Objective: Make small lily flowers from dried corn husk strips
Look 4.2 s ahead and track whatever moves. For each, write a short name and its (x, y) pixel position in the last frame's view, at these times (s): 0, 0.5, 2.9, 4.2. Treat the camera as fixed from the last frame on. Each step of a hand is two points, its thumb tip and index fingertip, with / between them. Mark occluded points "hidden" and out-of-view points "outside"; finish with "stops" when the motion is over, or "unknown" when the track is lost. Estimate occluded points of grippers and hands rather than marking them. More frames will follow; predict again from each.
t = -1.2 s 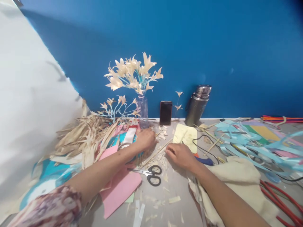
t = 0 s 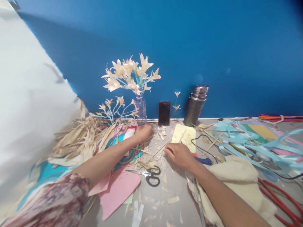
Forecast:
long dried corn husk strip: (158, 152) (158, 152) (161, 149) (148, 163)
left hand: (151, 133)/(153, 133) (147, 131)/(155, 125) unknown
right hand: (166, 149)/(168, 154) (165, 151)/(168, 156) (176, 143)/(171, 140) (163, 154)/(160, 158)

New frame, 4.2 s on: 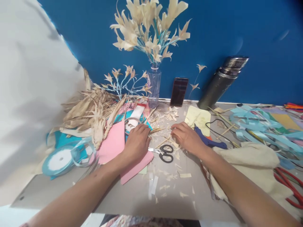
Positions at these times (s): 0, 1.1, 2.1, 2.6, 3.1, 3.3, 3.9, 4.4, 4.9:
left hand: (149, 136)/(153, 130) (151, 140)/(161, 137) (141, 125)/(143, 120) (147, 134)/(151, 134) (152, 136)/(153, 140) (152, 137)/(151, 144) (152, 137)/(150, 145) (146, 129)/(145, 120) (144, 126)/(146, 131)
right hand: (175, 134)/(172, 137) (218, 62)/(216, 69) (163, 130)/(153, 127) (169, 124)/(164, 127) (163, 122)/(161, 124) (165, 119)/(162, 119) (157, 124)/(159, 126) (153, 125)/(155, 123) (156, 129)/(155, 131)

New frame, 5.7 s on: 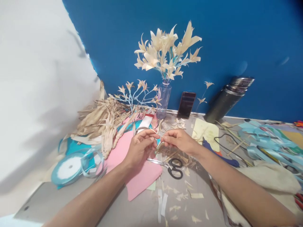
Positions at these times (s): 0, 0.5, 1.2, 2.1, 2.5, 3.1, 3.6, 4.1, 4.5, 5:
thin corn husk sliver: (160, 137) (158, 148) (161, 146) (159, 146) (158, 148) (159, 145) (158, 144) (159, 145) (159, 142) (158, 142)
left hand: (155, 137)/(156, 132) (161, 144)/(157, 148) (167, 152)/(161, 162) (157, 140)/(154, 143) (159, 142)/(154, 147) (155, 139)/(148, 144) (157, 138)/(155, 142) (160, 143)/(161, 145) (159, 141)/(156, 138) (160, 144)/(159, 142)
right hand: (161, 138)/(162, 143) (163, 144)/(155, 135) (169, 139)/(168, 143) (163, 147)/(154, 146) (156, 155)/(157, 157) (159, 147)/(162, 148) (161, 138)/(163, 136) (157, 149)/(158, 145) (158, 140)/(161, 143) (159, 141)/(160, 143)

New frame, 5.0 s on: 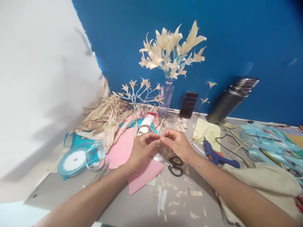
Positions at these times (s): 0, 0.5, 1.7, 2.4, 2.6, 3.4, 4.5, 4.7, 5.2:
left hand: (162, 141)/(160, 140) (163, 142)/(159, 141) (162, 143)/(160, 141) (160, 144)/(160, 146) (160, 143)/(160, 145) (159, 145)/(158, 149) (160, 136)/(158, 140) (159, 135)/(156, 140) (160, 138)/(156, 142)
right hand: (160, 138)/(161, 140) (161, 140)/(163, 139) (161, 140)/(162, 138) (161, 143)/(162, 142) (161, 141)/(162, 141) (163, 143)/(160, 143) (164, 136)/(162, 137) (165, 136)/(164, 136) (160, 142)/(156, 135)

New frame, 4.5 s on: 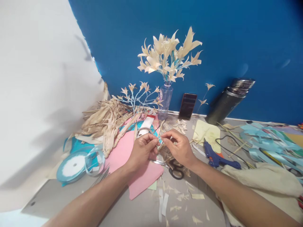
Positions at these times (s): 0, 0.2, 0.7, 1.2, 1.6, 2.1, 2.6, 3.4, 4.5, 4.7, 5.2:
thin corn husk sliver: (160, 139) (161, 139) (157, 139) (159, 142) (159, 142) (160, 138) (160, 142) (162, 143) (161, 145) (161, 144) (162, 141)
left hand: (160, 139)/(158, 143) (159, 138)/(156, 143) (159, 141)/(156, 145) (161, 143)/(157, 147) (160, 142)/(156, 148) (156, 137)/(156, 142) (162, 142)/(161, 147) (163, 145)/(160, 146) (164, 145)/(161, 150) (164, 145)/(161, 149) (161, 142)/(159, 143)
right hand: (164, 139)/(162, 140) (165, 138)/(164, 138) (160, 145)/(156, 137) (159, 143)/(158, 143) (160, 142)/(159, 144) (165, 137)/(164, 139) (162, 143)/(162, 144) (164, 141)/(165, 143) (164, 143)/(163, 146) (165, 143)/(163, 146) (165, 141)/(163, 141)

